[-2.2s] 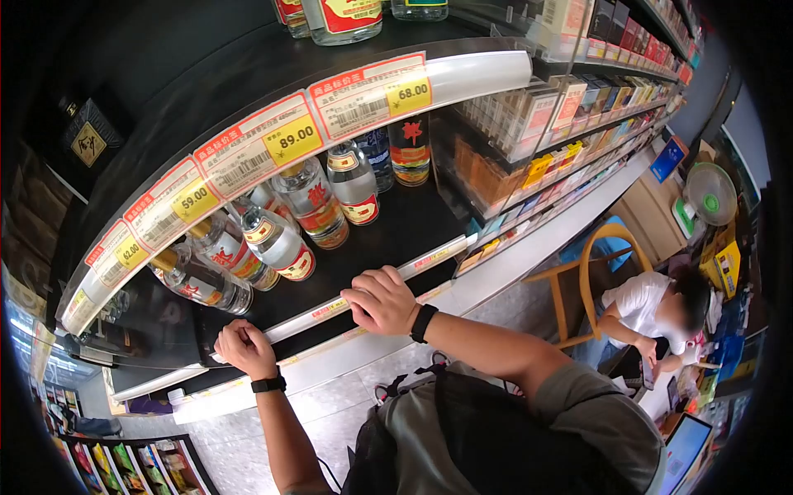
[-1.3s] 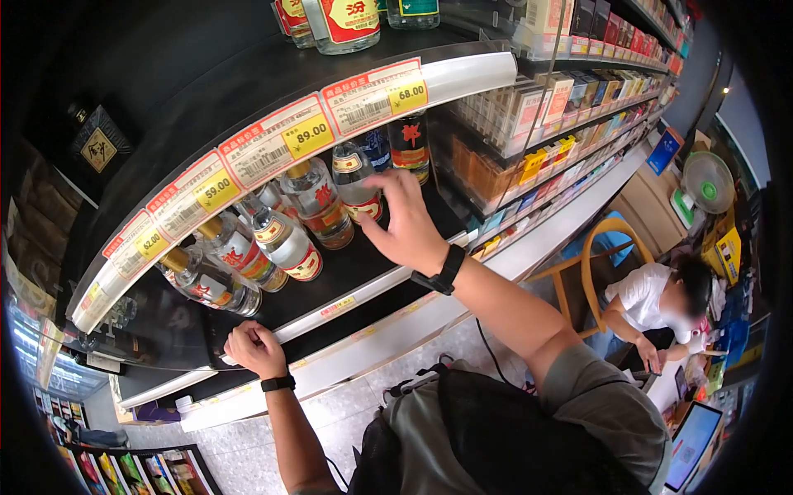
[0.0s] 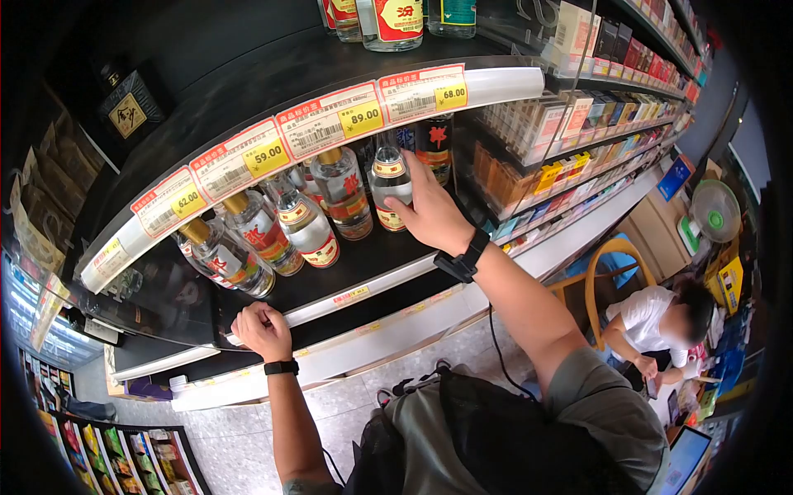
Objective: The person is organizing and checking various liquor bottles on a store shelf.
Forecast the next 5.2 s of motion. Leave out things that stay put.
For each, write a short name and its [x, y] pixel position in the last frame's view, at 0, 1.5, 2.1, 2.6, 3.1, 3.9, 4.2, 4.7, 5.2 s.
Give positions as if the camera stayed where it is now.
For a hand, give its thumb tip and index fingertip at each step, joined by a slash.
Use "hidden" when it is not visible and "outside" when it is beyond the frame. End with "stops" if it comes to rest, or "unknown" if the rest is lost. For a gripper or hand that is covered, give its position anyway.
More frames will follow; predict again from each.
clear Fenjiu bottle with red and cream label and gold cap: [392, 186] [523, 241] [673, 47] outside outside outside stops
right hand: [390, 198]/[406, 149] [478, 261]/[531, 205] unknown

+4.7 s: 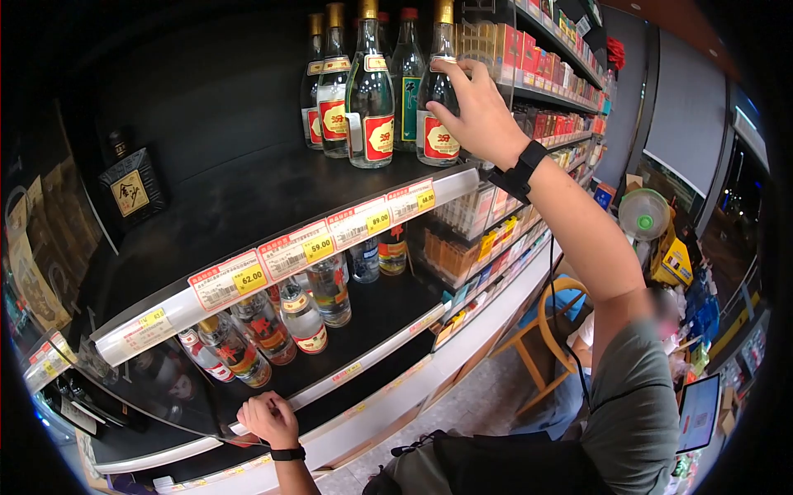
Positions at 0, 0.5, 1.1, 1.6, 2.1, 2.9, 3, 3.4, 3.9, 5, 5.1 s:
right hand: [435, 102]/[439, 60] [434, 103]/[438, 62] [431, 103]/[437, 64] [442, 120]/[438, 68] [406, 147]/[392, 113] [390, 146]/[372, 126] [391, 146]/[375, 127] [462, 319]/[461, 306] [410, 256]/[413, 237] [327, 319]/[327, 285] [324, 317]/[321, 287]

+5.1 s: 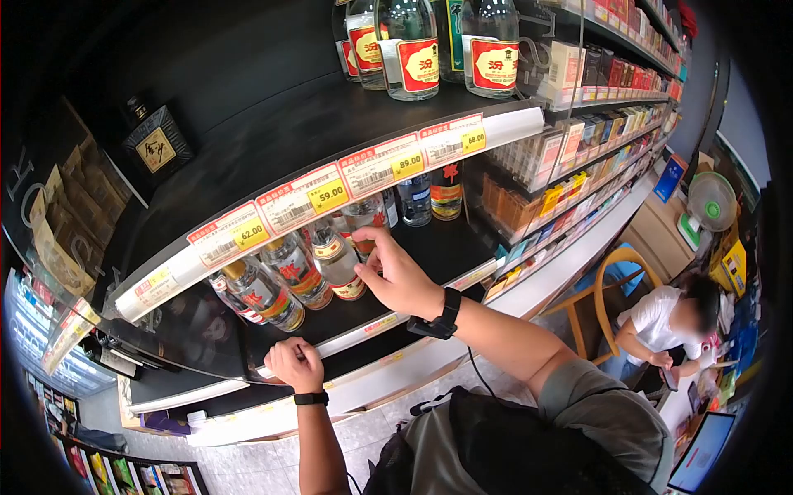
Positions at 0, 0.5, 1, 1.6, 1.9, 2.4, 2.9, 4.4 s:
clear Fenjiu bottle with red and cream label and gold cap: [336, 261] [332, 256] [336, 262] [335, 269] [333, 268] [344, 290] [419, 330] [466, 24]
right hand: [356, 267]/[355, 233] [323, 258]/[336, 206] [320, 257]/[334, 216] [325, 294]/[342, 225] [332, 295]/[352, 234] [353, 316]/[358, 259] [413, 333]/[409, 291] [449, 43]/outside

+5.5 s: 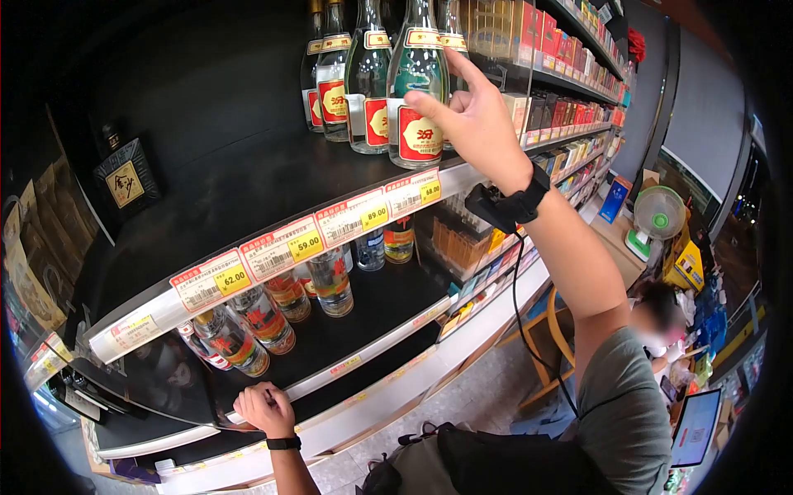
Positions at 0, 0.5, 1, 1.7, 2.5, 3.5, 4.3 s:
clear Fenjiu bottle with red and cream label and gold cap: [419, 89] [422, 111] stops
left hand: [270, 386]/[270, 387] [269, 386]/[270, 385] [236, 405]/[242, 396] [250, 397]/[271, 385] [374, 432]/[359, 417] [185, 337]/[160, 337] [219, 318]/[193, 310]
right hand: [404, 107]/[446, 57] [402, 381]/[392, 361] [392, 335]/[393, 327] stops

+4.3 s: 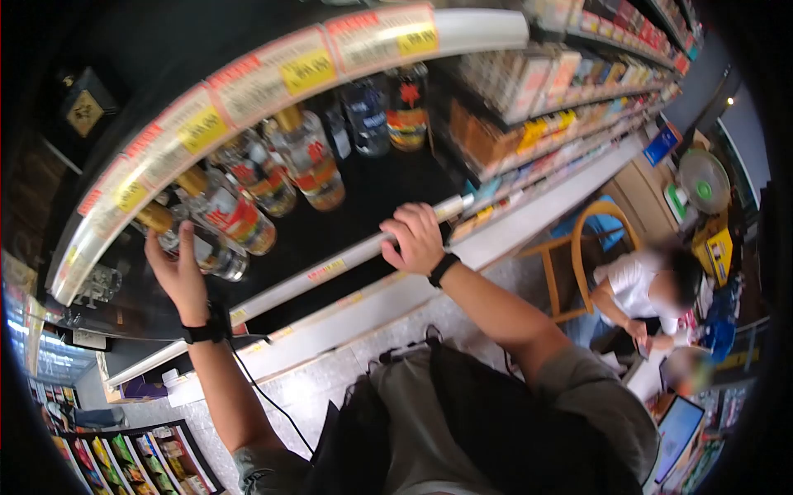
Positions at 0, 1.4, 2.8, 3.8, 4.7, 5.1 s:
clear Lang liquor bottle with red character and gold cap: [202, 250] [206, 253] [197, 266] [202, 270] stops
left hand: [184, 223]/[162, 218] [162, 202]/[158, 192] [169, 217]/[160, 204] [173, 229]/[154, 219] [158, 244]/[146, 235] [158, 241]/[147, 233]

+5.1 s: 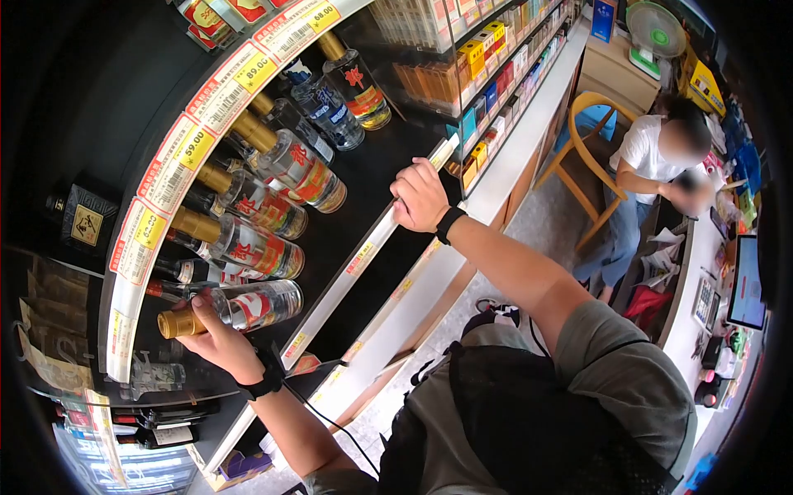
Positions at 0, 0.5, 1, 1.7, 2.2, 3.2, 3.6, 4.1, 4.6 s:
clear Lang liquor bottle with red character and gold cap: [245, 307] [248, 303] [248, 300] [247, 297] stops
clear Lang liquor bottle with red character and gold cap: [297, 170] [297, 170] [297, 170] [297, 170] [297, 170] [293, 167] [295, 169] [289, 193] [287, 194]
left hand: [194, 295]/[183, 295] [189, 288]/[178, 287] [187, 282]/[170, 289] [186, 270]/[166, 284] [183, 267]/[162, 277] [189, 260]/[180, 262] [186, 256]/[178, 262] [188, 257]/[174, 260] [189, 262]/[176, 267]
right hand: [397, 201]/[395, 189] [397, 202]/[396, 191] [398, 201]/[398, 191] [396, 203]/[393, 192] [397, 198]/[397, 188] [323, 195]/[323, 163] [324, 197]/[321, 163] [326, 215]/[318, 179] [325, 221]/[310, 187]

